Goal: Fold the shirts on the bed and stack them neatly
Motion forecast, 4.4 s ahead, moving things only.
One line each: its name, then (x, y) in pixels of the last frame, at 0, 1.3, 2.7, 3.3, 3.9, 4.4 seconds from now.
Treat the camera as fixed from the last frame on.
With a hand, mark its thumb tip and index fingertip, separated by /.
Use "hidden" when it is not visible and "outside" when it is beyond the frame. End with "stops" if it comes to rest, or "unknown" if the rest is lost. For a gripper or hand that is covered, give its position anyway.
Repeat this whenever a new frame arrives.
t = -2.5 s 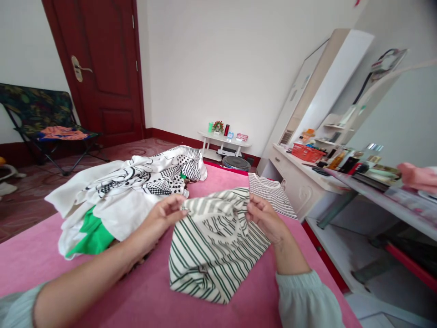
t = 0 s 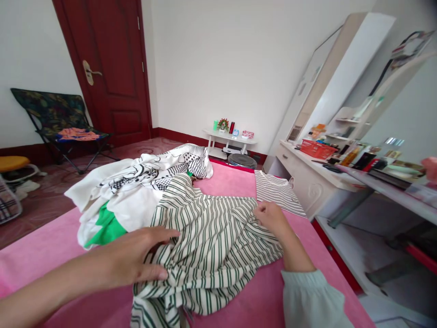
green-striped white shirt: (208, 244) (138, 214) (131, 173) stops
brown-striped white T-shirt: (279, 192) (279, 192) (253, 182) (215, 247) (245, 228) (247, 220)
left hand: (164, 269)/(178, 235) (77, 198)/(87, 182) (150, 190)/(156, 176) (209, 246)/(213, 228) (197, 232)/(205, 205) (187, 165)/(191, 164)
right hand: (258, 212)/(259, 217) (233, 184)/(235, 183) (258, 184)/(261, 188) (251, 214)/(253, 216) (317, 184)/(322, 186) (324, 178)/(331, 173)

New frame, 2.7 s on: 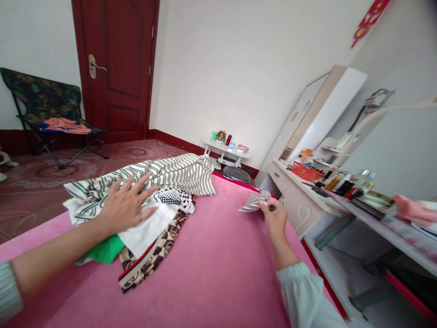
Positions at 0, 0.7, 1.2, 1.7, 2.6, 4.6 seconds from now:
brown-striped white T-shirt: (257, 202) (217, 268) (266, 256) (257, 243) (246, 259) (228, 284)
left hand: (158, 203)/(165, 188) (212, 267)/(216, 248) (211, 255)/(216, 225) (199, 181)/(201, 179) (212, 274)/(224, 273) (222, 252)/(220, 220)
right hand: (260, 205)/(262, 209) (250, 233)/(252, 236) (333, 222)/(336, 223) (325, 209)/(330, 204) (270, 243)/(267, 242) unknown

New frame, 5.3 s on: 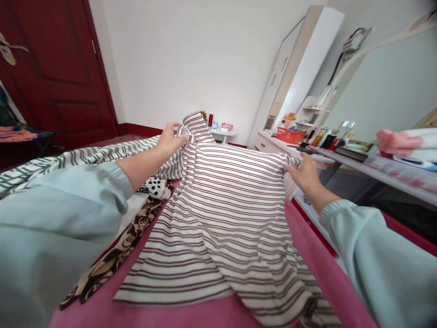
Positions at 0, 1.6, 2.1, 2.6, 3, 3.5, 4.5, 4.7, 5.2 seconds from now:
brown-striped white T-shirt: (229, 219) (219, 263) (225, 263) (220, 259) (231, 228) (228, 218) (218, 219) (222, 216) (230, 220)
right hand: (285, 167)/(294, 157) outside outside unknown

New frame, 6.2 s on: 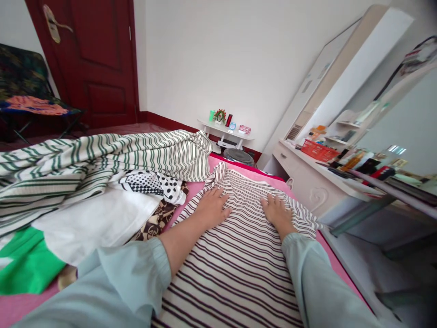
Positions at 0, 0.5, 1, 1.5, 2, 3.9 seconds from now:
brown-striped white T-shirt: (242, 241) (240, 247) (231, 246) (232, 245) (243, 257) (257, 249)
left hand: (232, 208)/(230, 197) (211, 189)/(216, 180) (213, 175)/(208, 173) (200, 170)/(200, 167) (245, 228)/(259, 202) outside
right hand: (263, 199)/(269, 195) (259, 205)/(263, 198) (259, 205)/(263, 199) (259, 205)/(263, 199) (259, 205)/(263, 199) (258, 192)/(267, 186)

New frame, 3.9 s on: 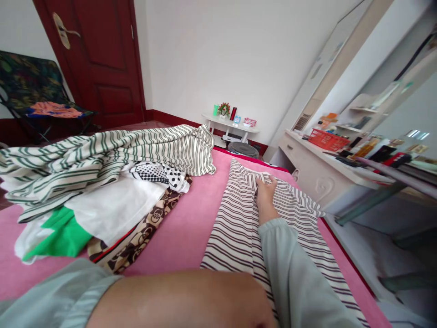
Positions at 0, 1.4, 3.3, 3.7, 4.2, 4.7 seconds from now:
brown-striped white T-shirt: (256, 232) (259, 216) (267, 257) (261, 282) (263, 275) (254, 267)
left hand: outside (248, 225)/(243, 206) (244, 221)/(242, 202) (237, 215)/(244, 203) (262, 203)/(261, 189) (256, 181)/(258, 178)
right hand: (259, 182)/(269, 177) (250, 171)/(252, 168) (292, 182)/(295, 180) outside/(343, 313) outside outside

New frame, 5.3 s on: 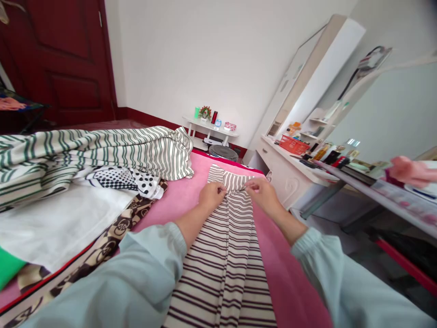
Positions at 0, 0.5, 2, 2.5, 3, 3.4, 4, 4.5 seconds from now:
left hand: (224, 191)/(226, 191) (224, 191)/(228, 191) (233, 222)/(234, 215) (235, 224)/(237, 211) (236, 225)/(238, 209) (236, 225)/(238, 209) (237, 223)/(237, 208) (236, 224)/(234, 202)
right hand: (249, 188)/(245, 185) (237, 177)/(238, 175) (271, 295)/(275, 305) (254, 229)/(250, 221) (246, 198)/(246, 192) (239, 181)/(239, 180) (235, 180)/(237, 180) (231, 176)/(231, 175)

